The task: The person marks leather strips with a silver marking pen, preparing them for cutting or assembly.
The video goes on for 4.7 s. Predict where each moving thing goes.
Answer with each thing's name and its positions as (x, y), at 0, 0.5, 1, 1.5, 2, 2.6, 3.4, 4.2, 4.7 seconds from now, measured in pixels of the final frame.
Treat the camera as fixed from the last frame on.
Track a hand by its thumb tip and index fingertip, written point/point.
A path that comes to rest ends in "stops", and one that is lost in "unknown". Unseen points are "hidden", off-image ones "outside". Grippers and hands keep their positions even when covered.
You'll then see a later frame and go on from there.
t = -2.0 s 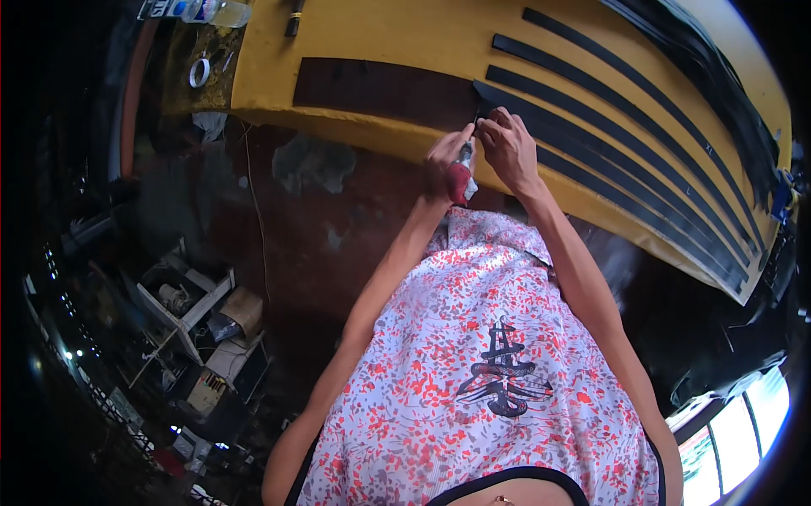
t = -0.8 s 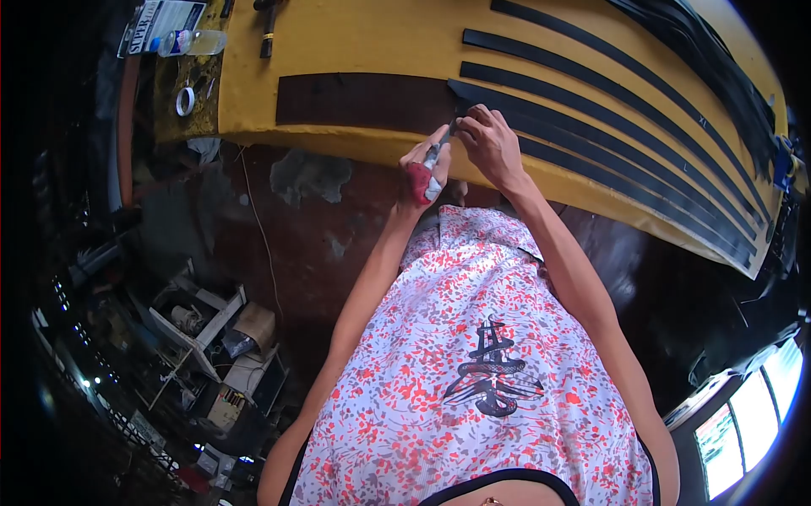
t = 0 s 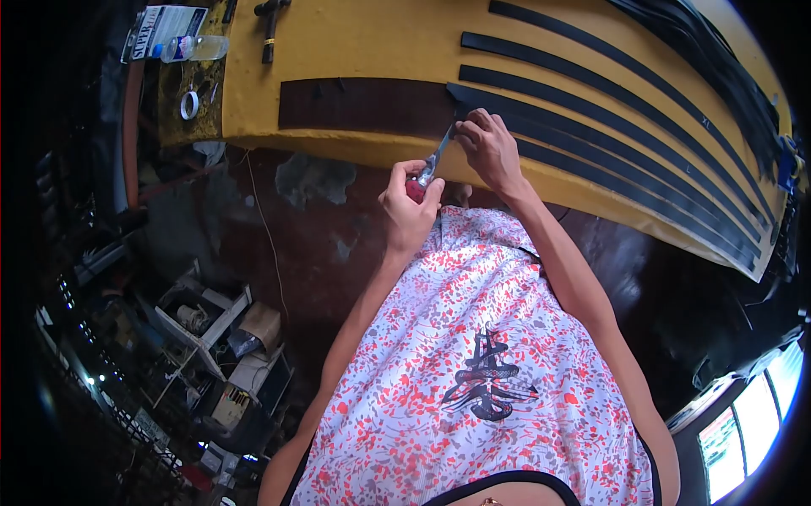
knife with red wrapped handle and teal blade: (427, 171) (440, 152) (444, 147) (444, 143) (449, 138) (445, 146) (445, 146) (429, 145) (429, 144)
left hand: (440, 182)/(425, 164) (440, 179)/(435, 155) (447, 179)/(439, 157) (444, 176)/(440, 151) (446, 170)/(442, 149) (446, 180)/(438, 160) (444, 180)/(435, 160) (422, 168)/(423, 149) (425, 168)/(425, 149)
right hand: (462, 138)/(461, 126) (461, 140)/(460, 129) (461, 141)/(460, 132) (462, 141)/(458, 131) (461, 139)/(459, 131) (461, 140)/(459, 131) (461, 140)/(458, 129) (473, 127)/(472, 114) (467, 127)/(468, 110)

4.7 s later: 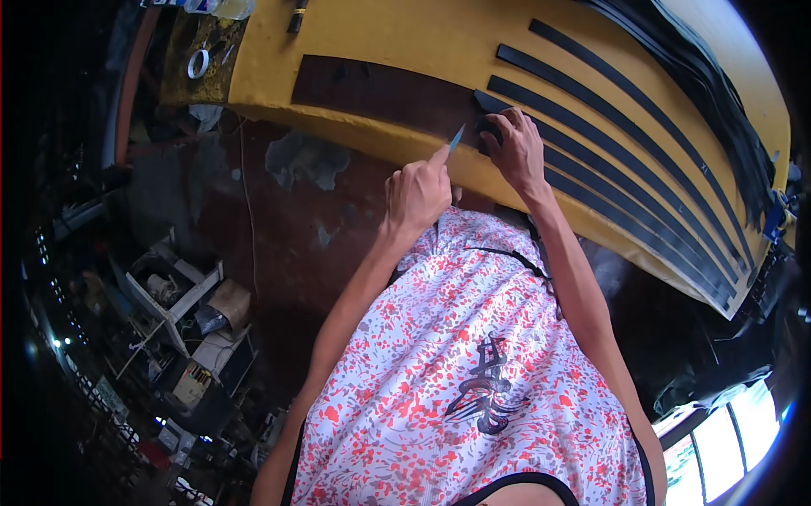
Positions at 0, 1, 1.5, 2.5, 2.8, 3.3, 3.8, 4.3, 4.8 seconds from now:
knife with red wrapped handle and teal blade: (452, 144) (460, 124) (466, 122) (468, 118) (469, 118) (466, 122) (465, 123) (433, 124) (402, 101)
left hand: (444, 168)/(446, 148) (454, 149)/(453, 129) (462, 148)/(460, 129) (469, 144)/(465, 124) (469, 142)/(465, 121) (466, 147)/(464, 128) (463, 151)/(462, 131) (420, 143)/(424, 128) (381, 119)/(391, 105)
right hand: (487, 135)/(492, 119) (484, 120)/(485, 107) stops

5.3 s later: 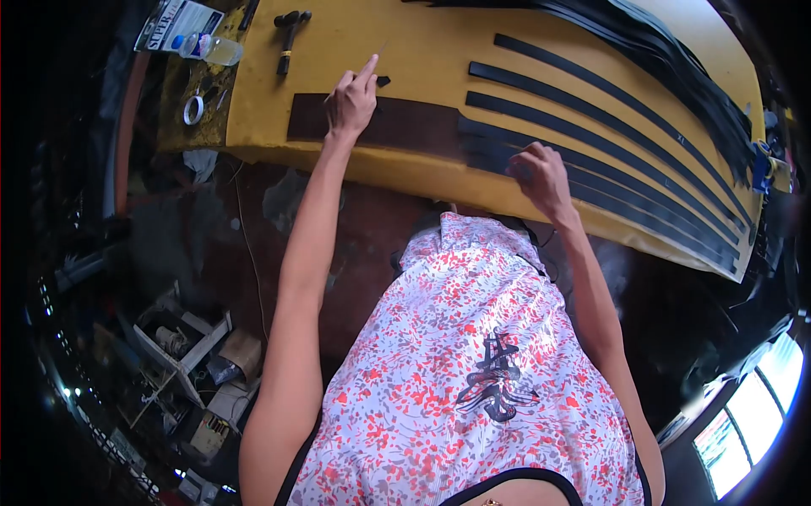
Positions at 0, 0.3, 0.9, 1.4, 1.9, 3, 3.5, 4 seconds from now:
knife with red wrapped handle and teal blade: (379, 82) (387, 64) stops
small bunch of black leather strips: (613, 185) (613, 185) (609, 184) (606, 183) (608, 183) (632, 198) (662, 205) (697, 209)
left hand: (371, 78)/(372, 57) (432, 119)/(434, 113) (445, 140)/(448, 137) (453, 125)/(455, 118) (455, 131)/(458, 122) (491, 135)/(488, 134) (550, 125)/(548, 127) (720, 150)/(714, 140)
right hand: (513, 169)/(516, 162) (504, 181)/(510, 164) (501, 175)/(498, 153) (498, 161)/(493, 140) (496, 159)/(492, 142) (523, 160)/(533, 148) (644, 189)/(653, 181) (692, 211)/(706, 196)

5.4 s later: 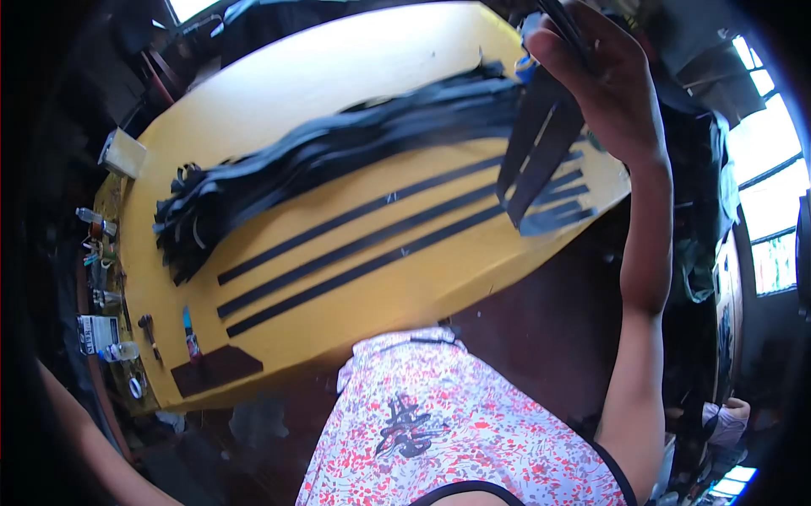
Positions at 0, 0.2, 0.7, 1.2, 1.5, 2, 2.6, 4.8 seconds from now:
small bunch of black leather strips: (566, 44) outside (660, 32) (626, 98) (615, 66) (661, 53) (473, 12) (409, 243)
right hand: (526, 51)/(534, 45) (595, 8)/(597, 4) (626, 55)/(622, 73) (628, 37)/(612, 33) unknown

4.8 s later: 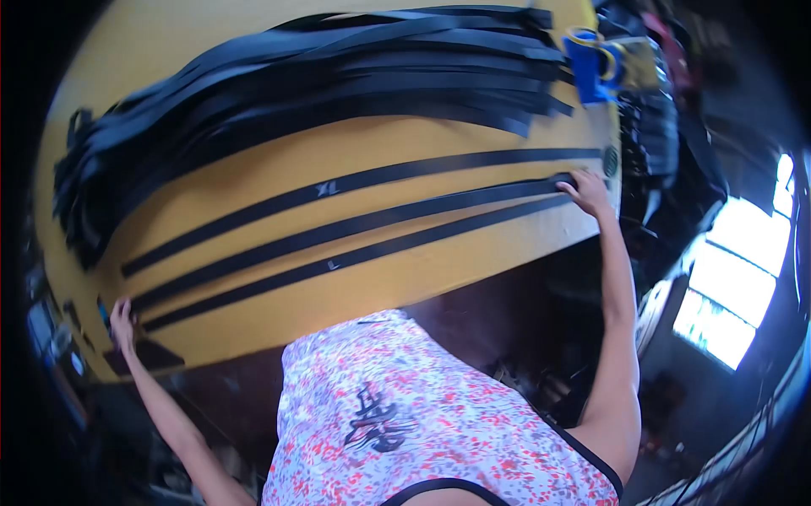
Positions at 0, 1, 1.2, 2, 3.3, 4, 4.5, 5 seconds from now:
small bunch of black leather strips: (342, 229) (360, 231) (361, 229) (353, 229) (334, 204) stops
black leather strip marked XL: (327, 188) (327, 188) (327, 188) (327, 188) (327, 188) (305, 206) (310, 193) (315, 201)
left hand: (128, 305)/(128, 299) (125, 302)/(127, 301) (125, 300)/(127, 300) (126, 301)/(127, 300) (118, 290)/(115, 278) (111, 290)/(116, 276) (113, 286)/(110, 271) (141, 287)/(132, 276)
right hand: (562, 186)/(575, 180) (566, 177)/(577, 167) (575, 184)/(574, 167) (557, 191)/(552, 169) (438, 184)/(427, 161) (405, 188)/(396, 174) (412, 184)/(407, 170) (509, 163)/(523, 147)

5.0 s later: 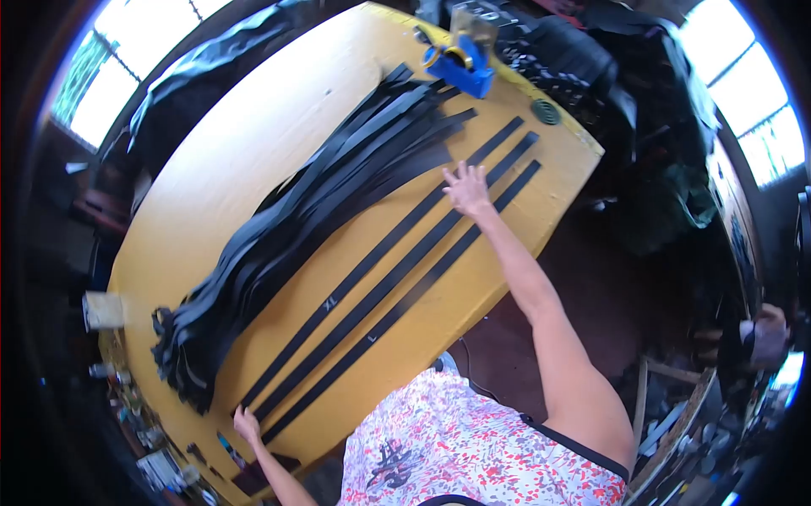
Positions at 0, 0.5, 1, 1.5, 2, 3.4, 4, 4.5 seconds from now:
long unmarked black leather strips: hidden hidden hidden hidden (247, 284) (263, 274) (239, 233) (243, 225)
left hand: (246, 410)/(238, 405) (260, 394)/(249, 386) (252, 386)/(245, 381) (250, 304)/(239, 296) (244, 298)/(239, 292) (159, 424)/(153, 412) (119, 391)/(113, 378) (111, 261)/(102, 240)
right hand: (445, 191)/(447, 170) (446, 190)/(447, 172) (444, 188)/(445, 169) (345, 212)/(346, 210) (260, 286)/(246, 269) (331, 198)/(327, 195) (386, 96)/(388, 104) (341, 96)/(329, 115)

